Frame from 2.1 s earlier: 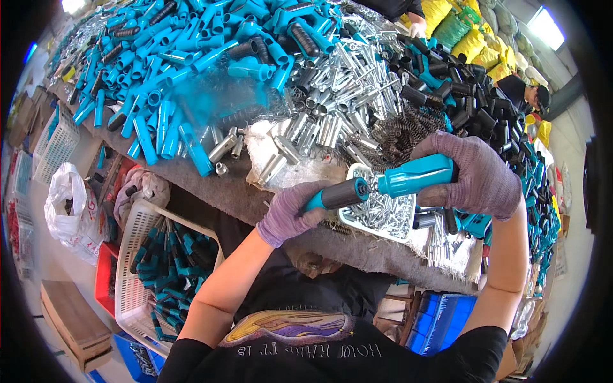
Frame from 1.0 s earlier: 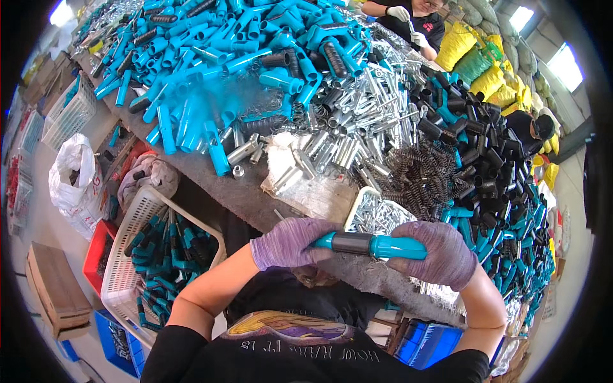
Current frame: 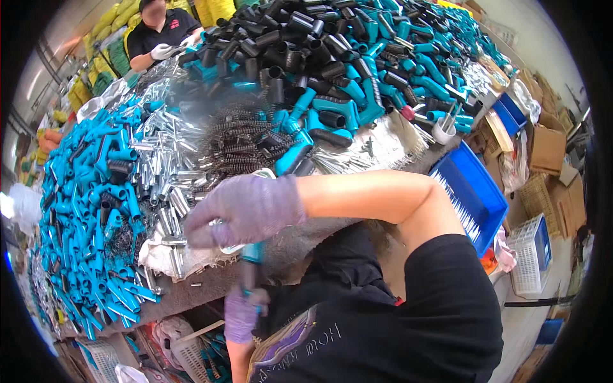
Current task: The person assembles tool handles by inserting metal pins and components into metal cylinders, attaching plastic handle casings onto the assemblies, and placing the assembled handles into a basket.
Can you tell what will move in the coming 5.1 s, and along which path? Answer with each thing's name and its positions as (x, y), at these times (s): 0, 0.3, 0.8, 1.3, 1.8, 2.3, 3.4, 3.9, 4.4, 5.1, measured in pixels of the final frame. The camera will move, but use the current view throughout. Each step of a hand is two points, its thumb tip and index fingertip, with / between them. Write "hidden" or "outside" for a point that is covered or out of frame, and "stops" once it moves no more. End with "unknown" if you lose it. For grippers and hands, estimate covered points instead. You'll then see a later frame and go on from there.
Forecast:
teal pistol-grip handle: (253, 247) (306, 255) (301, 222) (245, 302) (205, 340) (208, 325) (232, 303) (230, 303) stops
teal and black barrel assembly with metal tip: (249, 285) (274, 301) (279, 281) (179, 295) (176, 347) (181, 303) (254, 271) stops
left hand: (264, 297)/(260, 289) (287, 312)/(282, 291) (284, 285)/(273, 261) (160, 288)/(126, 287) (130, 359)/(121, 349) (174, 294)/(174, 285) (263, 260)/(261, 244) (270, 260)/(263, 245) (273, 262)/(265, 243) (278, 263)/(264, 245)
right hand: (203, 236)/(199, 227) (230, 231)/(211, 227) (238, 232)/(215, 219) (252, 273)/(262, 263) (216, 297)/(226, 297) (151, 245)/(155, 238) (241, 256)/(233, 246) (254, 252)/(242, 237) (260, 254)/(246, 247) (248, 241)/(239, 229)

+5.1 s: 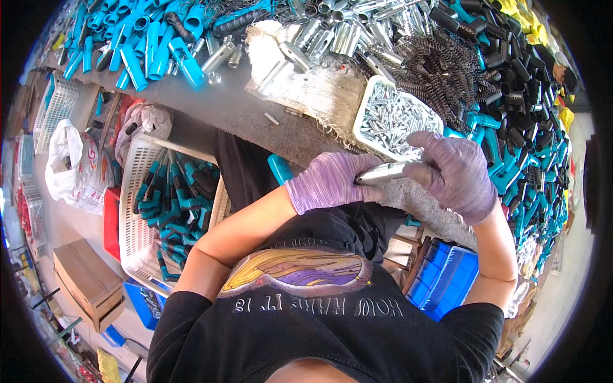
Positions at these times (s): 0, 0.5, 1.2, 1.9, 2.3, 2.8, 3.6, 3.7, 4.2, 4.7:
teal pistol-grip handle: (280, 169) (281, 169) (286, 185) (356, 236) (352, 229) hidden hidden hidden hidden (383, 254)
teal and black barrel assembly with metal tip: (349, 180) (351, 182) (350, 194) (339, 214) (338, 211) hidden hidden hidden hidden (351, 202)
left hand: (380, 197)/(380, 168) (382, 201)/(388, 166) (373, 204)/(383, 177) (344, 216)/(350, 221) (342, 216)/(348, 223) (374, 240)/(379, 224) (360, 225)/(370, 218) (365, 222)/(373, 216) (352, 230)/(361, 223) (322, 158)/(323, 150)
right hand: (411, 167)/(413, 147) (404, 187)/(406, 165) (384, 211)/(392, 184) (352, 243)/(356, 226) (346, 236)/(351, 220) (342, 226)/(345, 210) (340, 208)/(343, 194) (343, 211)/(346, 197) (338, 219)/(339, 207) (384, 237)/(379, 225)

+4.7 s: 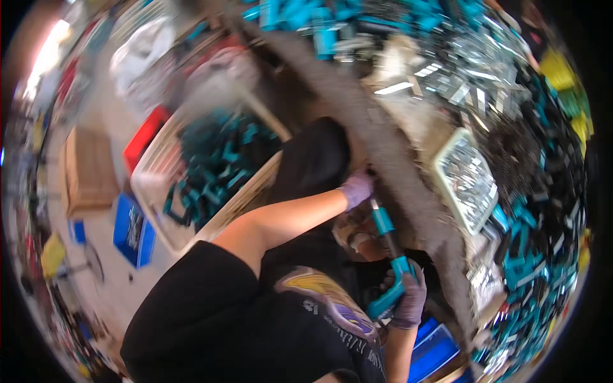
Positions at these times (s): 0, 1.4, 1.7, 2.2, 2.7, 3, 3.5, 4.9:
slotted metal cylinder: hidden hidden hidden hidden (445, 101) (436, 107) (436, 122) (396, 121)
metal piston rod: hidden hidden hidden hidden hidden (489, 87) (477, 145) (402, 90)
left hand: (377, 181)/(380, 176) (257, 142)/(256, 133) (374, 168)/(383, 160) (426, 149)/(436, 140) (453, 97)/(445, 85) (433, 101)/(433, 92) (433, 116)/(441, 120) (397, 134)/(405, 132)
right hand: (405, 272)/(402, 262) (434, 299)/(441, 294) (483, 268)/(487, 262) (474, 122)/(476, 118) (485, 93)/(485, 85) (501, 93)/(503, 92) (473, 149)/(479, 132) (432, 71)/(446, 74)

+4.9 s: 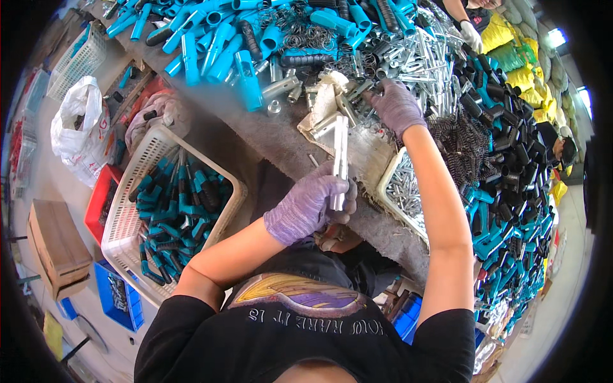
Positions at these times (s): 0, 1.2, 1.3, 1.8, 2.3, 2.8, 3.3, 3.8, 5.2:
slotted metal cylinder: (340, 168) (359, 152) (358, 152) (354, 153) (386, 176) (385, 187) (380, 208) (382, 221) (382, 227)
thin metal rod with thick end: hidden hidden hidden (447, 255) (433, 238) (406, 207) (429, 210) (443, 215) (416, 211)
left hand: (343, 183)/(350, 175) (357, 168)/(356, 144) (355, 169)/(354, 145) (352, 169)/(351, 145) (386, 193)/(376, 171) (392, 216)/(390, 183) (386, 213)/(383, 203) (384, 229)/(386, 214) (382, 224)/(381, 220)
right hand: (370, 91)/(385, 89) (463, 264)/(462, 266) (461, 265)/(461, 265) (450, 253)/(454, 250) (444, 233)/(446, 225) (427, 210)/(414, 202) (469, 209)/(460, 198) (474, 210)/(464, 200) (433, 209)/(414, 201)

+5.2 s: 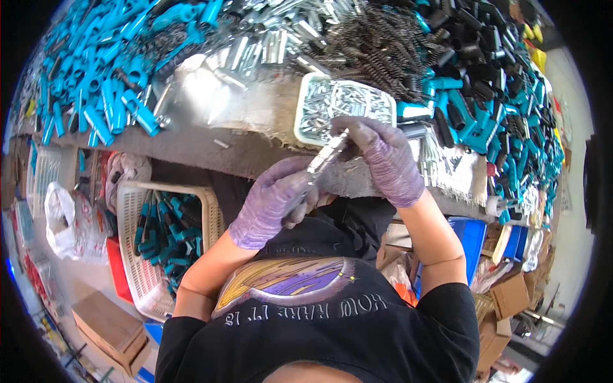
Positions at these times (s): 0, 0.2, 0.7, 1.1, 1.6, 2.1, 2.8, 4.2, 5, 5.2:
slotted metal cylinder: (314, 172) (292, 171) (295, 175) (320, 169) (321, 184) (317, 198) hidden hidden hidden hidden
slotted teal tube casing: hidden hidden hidden (450, 106) (380, 125) (367, 155) (347, 190) (338, 168) (336, 176) (336, 181)
left hand: (305, 172)/(315, 165) (287, 163)/(294, 158) (288, 166)/(295, 160) (316, 158)/(325, 156) (321, 177)/(326, 176) (331, 181)/(325, 188) (348, 208)/(350, 196) (342, 191)/(333, 162) (336, 194)/(336, 177) (337, 199)/(340, 185)
right hand: (357, 125)/(338, 127) (409, 103)/(404, 95) (452, 85)/(449, 76) (462, 98)/(466, 71) (395, 107)/(392, 82) (390, 115)/(384, 118) (368, 154)/(362, 158) (350, 173)/(358, 170) (360, 180)/(363, 170) (351, 187)/(352, 178)

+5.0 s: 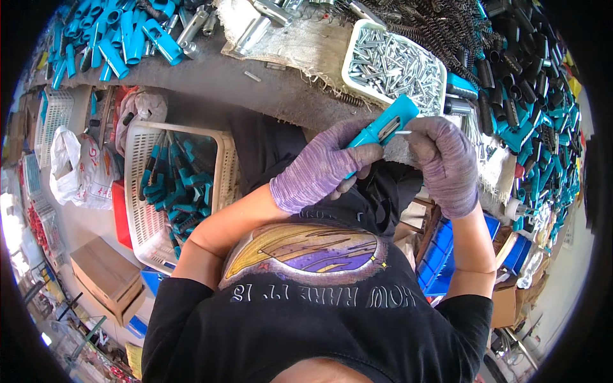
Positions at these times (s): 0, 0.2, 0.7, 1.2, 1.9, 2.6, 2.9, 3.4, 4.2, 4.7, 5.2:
slotted metal cylinder: hidden hidden hidden hidden (328, 183) (351, 187) hidden hidden (351, 168) (352, 182) (347, 182)
slotted teal tube casing: (381, 129) (381, 135) (381, 139) (374, 174) (357, 126) (388, 125) (395, 139) (391, 129) (392, 109) (408, 142) (398, 139)
small metal pin: (403, 132) (392, 139) hidden hidden hidden hidden hidden hidden hidden hidden hidden
left hand: (382, 148)/(379, 132) (382, 154)/(381, 142) (380, 159)/(378, 149) (376, 204)/(385, 157) (345, 132)/(360, 125) (386, 136)/(391, 144) (389, 188)/(390, 149) (372, 162)/(363, 125) (379, 132)/(376, 101) (387, 156)/(394, 129) (381, 152)/(395, 141)
right hand: (409, 139)/(414, 129) (398, 144)/(402, 135) (395, 163)/(391, 145) (393, 174)/(392, 151) (439, 96)/(441, 92) (390, 145)/(398, 135) (400, 162)/(395, 123) (430, 120)/(427, 102) (406, 126)/(412, 117) (409, 152)/(403, 125) (459, 117)/(459, 101)

